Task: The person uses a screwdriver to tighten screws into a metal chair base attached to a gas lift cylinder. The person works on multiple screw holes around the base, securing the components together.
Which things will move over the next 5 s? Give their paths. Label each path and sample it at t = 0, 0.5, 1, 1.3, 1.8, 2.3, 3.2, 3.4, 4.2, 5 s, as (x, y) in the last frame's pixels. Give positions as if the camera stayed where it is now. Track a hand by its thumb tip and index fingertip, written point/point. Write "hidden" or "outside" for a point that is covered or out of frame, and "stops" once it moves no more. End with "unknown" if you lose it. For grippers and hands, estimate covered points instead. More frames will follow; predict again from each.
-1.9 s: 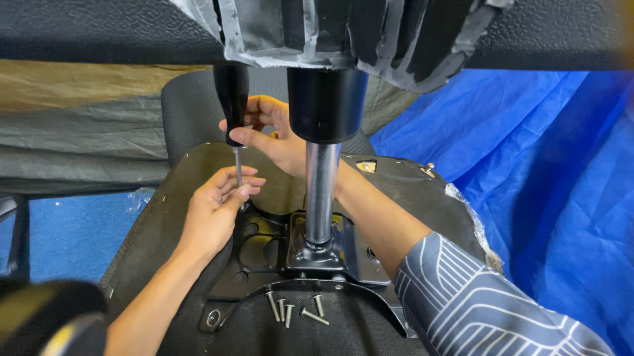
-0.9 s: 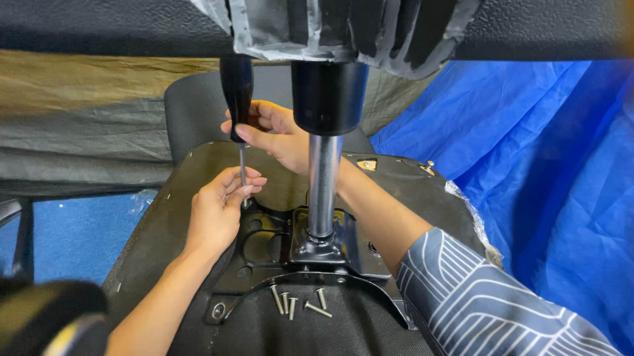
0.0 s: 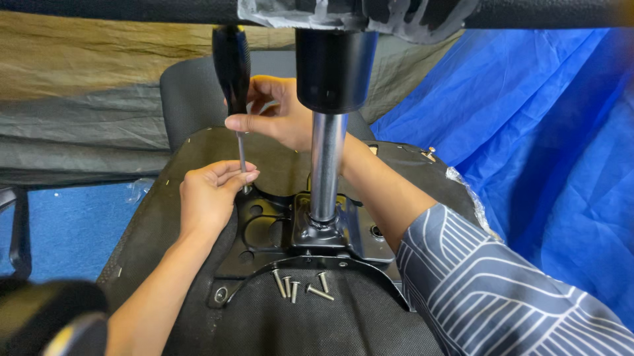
black-handled screwdriver: (237, 99) (242, 96) (240, 98) (246, 97) (234, 98) (251, 98) (263, 99) (262, 98) (243, 97) (238, 99)
left hand: (250, 176)/(250, 168) (244, 167)/(253, 163) (248, 170)/(251, 163) (247, 170)/(249, 163) (244, 169)/(250, 165) (250, 171)/(246, 168) (255, 172)/(244, 172) (256, 171)/(244, 170) (246, 167)/(249, 161) (248, 166)/(258, 157)
right hand: (235, 125)/(236, 107) (237, 118)/(229, 93) (241, 111)/(235, 82) (238, 120)/(240, 97) (231, 123)/(221, 105) (225, 116)/(227, 99) (236, 103)/(261, 83) (242, 104)/(246, 88) (241, 111)/(241, 79) (241, 117)/(234, 85)

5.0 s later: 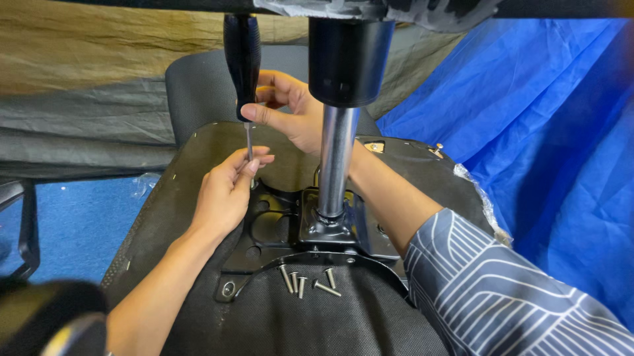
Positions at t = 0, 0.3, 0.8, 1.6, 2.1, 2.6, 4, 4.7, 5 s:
black-handled screwdriver: (246, 94) (247, 92) (247, 92) (225, 94) (233, 90) (240, 91) (246, 94) (247, 93) (255, 92)
left hand: (255, 161)/(265, 152) (256, 162)/(259, 160) (258, 162)/(264, 150) (254, 161)/(258, 160) (253, 162)/(260, 150) (258, 163)/(255, 153) (260, 170)/(261, 148) stops
right hand: (249, 112)/(242, 80) (249, 105)/(241, 86) (239, 116)/(240, 89) (223, 120)/(223, 94) (239, 106)/(231, 66) (233, 110)/(234, 77) (241, 114)/(238, 73) (239, 114)/(237, 90) (243, 103)/(246, 79)

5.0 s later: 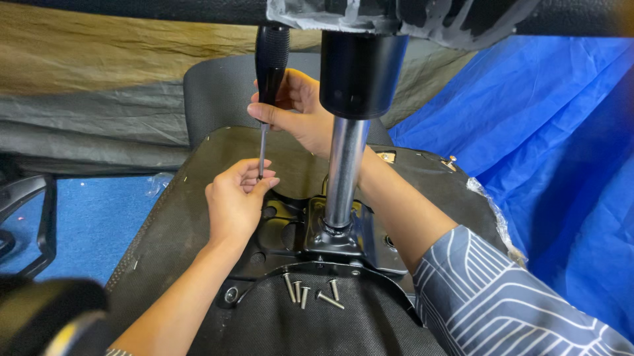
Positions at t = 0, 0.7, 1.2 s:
right hand: (255, 110)/(259, 86) (252, 116)/(252, 76) (247, 118)/(249, 89)

